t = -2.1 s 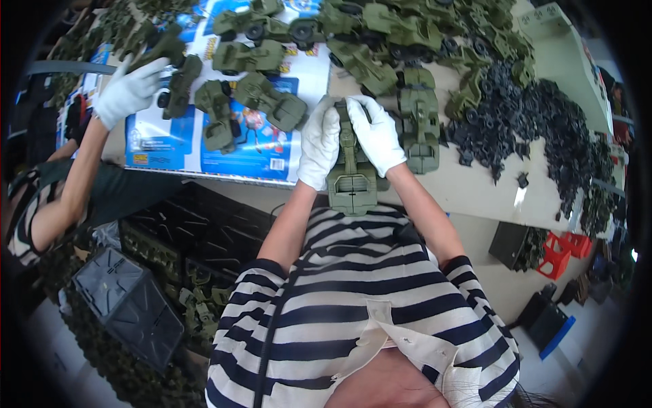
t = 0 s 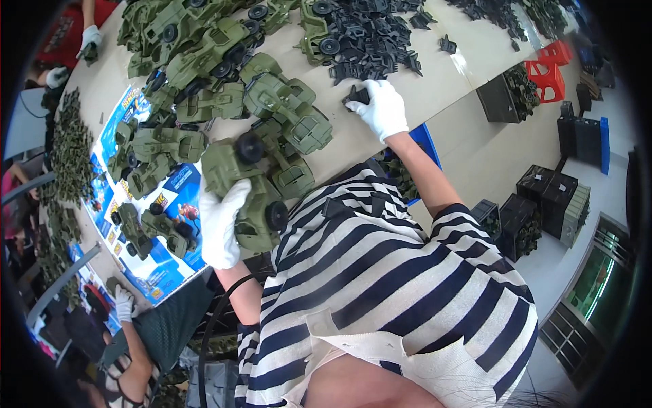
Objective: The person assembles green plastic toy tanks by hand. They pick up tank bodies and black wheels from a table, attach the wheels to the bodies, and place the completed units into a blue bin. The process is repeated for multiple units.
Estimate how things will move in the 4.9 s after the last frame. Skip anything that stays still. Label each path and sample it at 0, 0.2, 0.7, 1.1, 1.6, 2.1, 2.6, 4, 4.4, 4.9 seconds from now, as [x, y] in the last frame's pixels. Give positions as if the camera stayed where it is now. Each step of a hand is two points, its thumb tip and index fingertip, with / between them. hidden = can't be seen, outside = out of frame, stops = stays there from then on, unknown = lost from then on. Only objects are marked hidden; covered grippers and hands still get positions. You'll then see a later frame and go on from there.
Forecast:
green toy vehicle: [244, 192] [263, 181] [281, 176] [291, 175] [294, 186] [294, 181] [287, 179] [241, 140] stops
green toy vehicle: [168, 230] [168, 230] [168, 230] [168, 230] [168, 230] [168, 230] [168, 230] [185, 215] [206, 198] [266, 188]
black plastic bumper piece: hidden hidden [333, 67] [300, 109] [302, 112] [293, 114] [265, 127] hidden hidden hidden
black plastic bumper piece: [357, 98] [351, 100] [338, 104] [338, 104] [338, 104] [338, 104] [338, 104] [338, 104] [348, 99] [261, 119]
left hand: [241, 190]/[219, 164] [272, 181]/[246, 141] [298, 179]/[270, 130] [308, 176]/[278, 125] [308, 176]/[292, 138] [311, 167]/[290, 129] [290, 166]/[234, 118] [183, 209]/[172, 210] [215, 199]/[192, 178] [278, 196]/[234, 150]
right hand: [352, 102]/[361, 87] [343, 111]/[343, 95] [345, 61]/[335, 54] [316, 114]/[302, 103] [319, 111]/[300, 106] [314, 97]/[290, 110] [281, 107]/[261, 117] [360, 92]/[361, 84] [341, 101]/[348, 90] [276, 99]/[265, 96]

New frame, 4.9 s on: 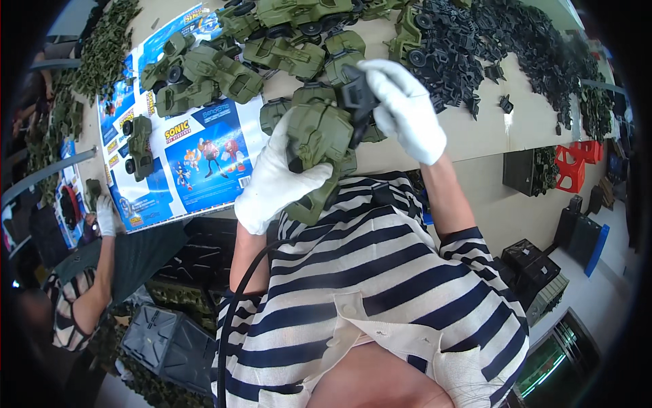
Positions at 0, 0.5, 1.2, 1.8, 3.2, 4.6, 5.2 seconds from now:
green toy vehicle: [316, 158] [318, 168] [327, 177] [325, 175] [319, 168] [261, 148] [255, 154]
green toy vehicle: [344, 69] [344, 69] [344, 69] [344, 69] [344, 69] [372, 111] [378, 130]
black plastic bumper piece: [356, 92] [349, 129] [357, 141] [343, 112] [320, 110] [252, 98] hidden
left hand: [329, 170]/[302, 108] [345, 192]/[307, 113] [352, 202]/[314, 131] [357, 169]/[323, 128] [330, 163]/[305, 97] [226, 114]/[245, 96] [220, 121]/[236, 106]
right hand: [374, 81]/[361, 73] [362, 159]/[343, 105] [366, 165]/[338, 117] [363, 115]/[335, 106] [330, 125]/[322, 99] [369, 123]/[384, 96] [370, 135]/[384, 116]

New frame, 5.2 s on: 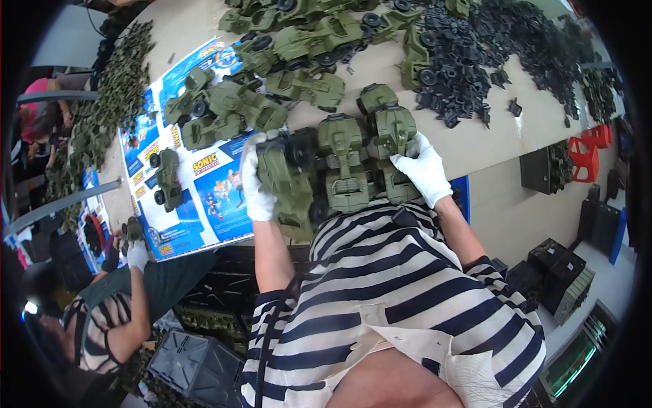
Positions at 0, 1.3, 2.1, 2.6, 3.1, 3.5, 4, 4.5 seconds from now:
green toy vehicle: [344, 161] [367, 159] [364, 159] [347, 166] [378, 187] [458, 238] [471, 197] hidden
green toy vehicle: [288, 184] [332, 170] [325, 172] [307, 180] [339, 189] [444, 219] [466, 182] hidden
green toy vehicle: [398, 151] [406, 148] [406, 145] [389, 167] [394, 200] [445, 257] [448, 214] hidden
left hand: [251, 153]/[265, 138] [327, 181]/[327, 160] [320, 186]/[321, 176] [314, 186]/[312, 176] [329, 203]/[329, 192] [451, 233]/[441, 222] [463, 195]/[458, 169] [389, 245]/[375, 232]
right hand: [392, 157]/[402, 137] [417, 145]/[409, 136] [418, 145]/[411, 139] [393, 168]/[389, 150] [417, 203]/[415, 180] [449, 253]/[447, 241] [444, 231]/[442, 235] [417, 239]/[415, 245]

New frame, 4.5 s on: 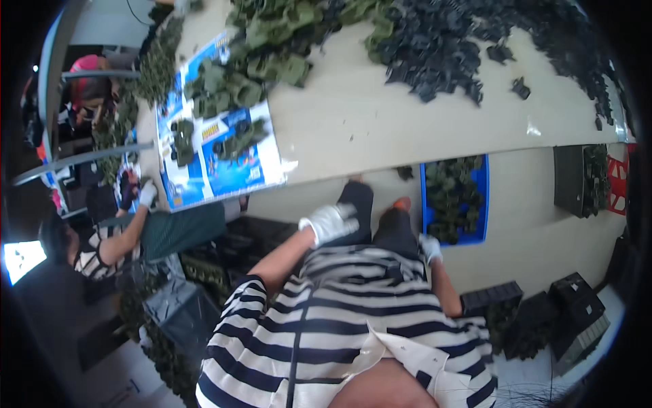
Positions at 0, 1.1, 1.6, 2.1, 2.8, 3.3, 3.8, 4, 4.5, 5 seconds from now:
green toy vehicle: [242, 140] hidden hidden hidden [229, 154] [319, 155] [327, 144] [328, 146] [330, 81] [334, 111]
green toy vehicle: [404, 172] [367, 142] [395, 156] hidden hidden hidden hidden hidden hidden hidden
black plastic bumper piece: hidden hidden hidden hidden hidden [422, 102] [399, 113] [394, 107] [398, 106] [387, 112]
left hand: [357, 225]/[351, 212] [339, 165]/[346, 134] [324, 159]/[328, 128] [315, 168]/[318, 145] [276, 154]/[262, 130] [316, 153]/[321, 132] [324, 139]/[306, 129] [327, 133]/[296, 131] [325, 111]/[300, 73] [346, 106]/[326, 80]
right hand: [419, 233]/[418, 239] [361, 145]/[364, 141] [379, 162]/[382, 163] [399, 155]/[407, 159] [391, 187]/[397, 189] [411, 107]/[422, 101] [399, 119]/[405, 103] [396, 118]/[399, 98] [401, 117]/[401, 94] [386, 119]/[387, 99]

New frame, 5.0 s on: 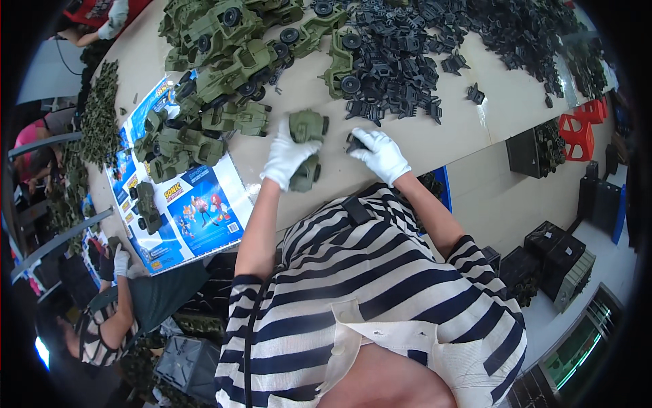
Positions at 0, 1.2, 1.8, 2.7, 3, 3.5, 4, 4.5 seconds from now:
green toy vehicle: [305, 149] [332, 185] [322, 188] [306, 168] stops
green toy vehicle: [235, 116] [235, 116] [235, 116] [251, 128] [258, 137] [262, 164] [263, 163] [293, 177]
black plastic bumper piece: [356, 142] [336, 125] [304, 136] [314, 127] stops
black plastic bumper piece: hidden hidden hidden hidden [361, 109] [356, 136] [356, 150] [318, 122]
left hand: [318, 145]/[292, 116] [348, 175]/[329, 140] [317, 165]/[290, 130] [262, 123]/[241, 142] [275, 147]/[269, 128] [285, 173]/[248, 139] [277, 182]/[251, 139] [300, 183]/[270, 144]
right hand: [357, 151]/[356, 130] [358, 122]/[335, 119] [316, 144]/[303, 132] [351, 124]/[351, 112] [373, 115]/[379, 102] [370, 142]/[361, 130] [365, 157]/[353, 138] [330, 135]/[319, 117]

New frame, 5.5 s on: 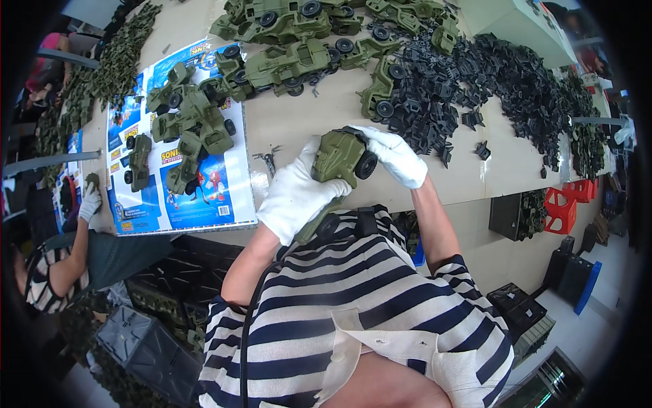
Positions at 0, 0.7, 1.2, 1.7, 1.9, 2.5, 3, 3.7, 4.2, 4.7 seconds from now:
green toy vehicle: [331, 182] [345, 185] [356, 176] [387, 183] [373, 176] [350, 173] stops
green toy vehicle: [286, 65] [286, 65] [286, 65] [286, 65] [296, 58] [278, 133] [267, 159] [259, 170] [270, 184] [281, 179]
black plastic bumper piece: [354, 134] [342, 137] [374, 138] [395, 140] [380, 140] [357, 138] stops
black plastic bumper piece: hidden hidden hidden hidden hidden [394, 140] [400, 143] [386, 131] [388, 145] [384, 161]
left hand: [344, 187]/[317, 143] [345, 159]/[328, 123] [343, 144]/[335, 130] [331, 97]/[306, 71] [302, 78]/[292, 43] [259, 153]/[261, 124] [238, 158]/[235, 144] [265, 159]/[239, 146] [285, 182]/[271, 152] [298, 174]/[287, 138]
right hand: [369, 140]/[351, 128] [345, 152]/[342, 128] [382, 128]/[377, 121] [406, 147]/[407, 141] [387, 143]/[387, 137] [400, 149]/[404, 142] [388, 148]/[391, 148] [385, 139]/[392, 125] [392, 149]/[395, 143] [382, 166]/[393, 155]

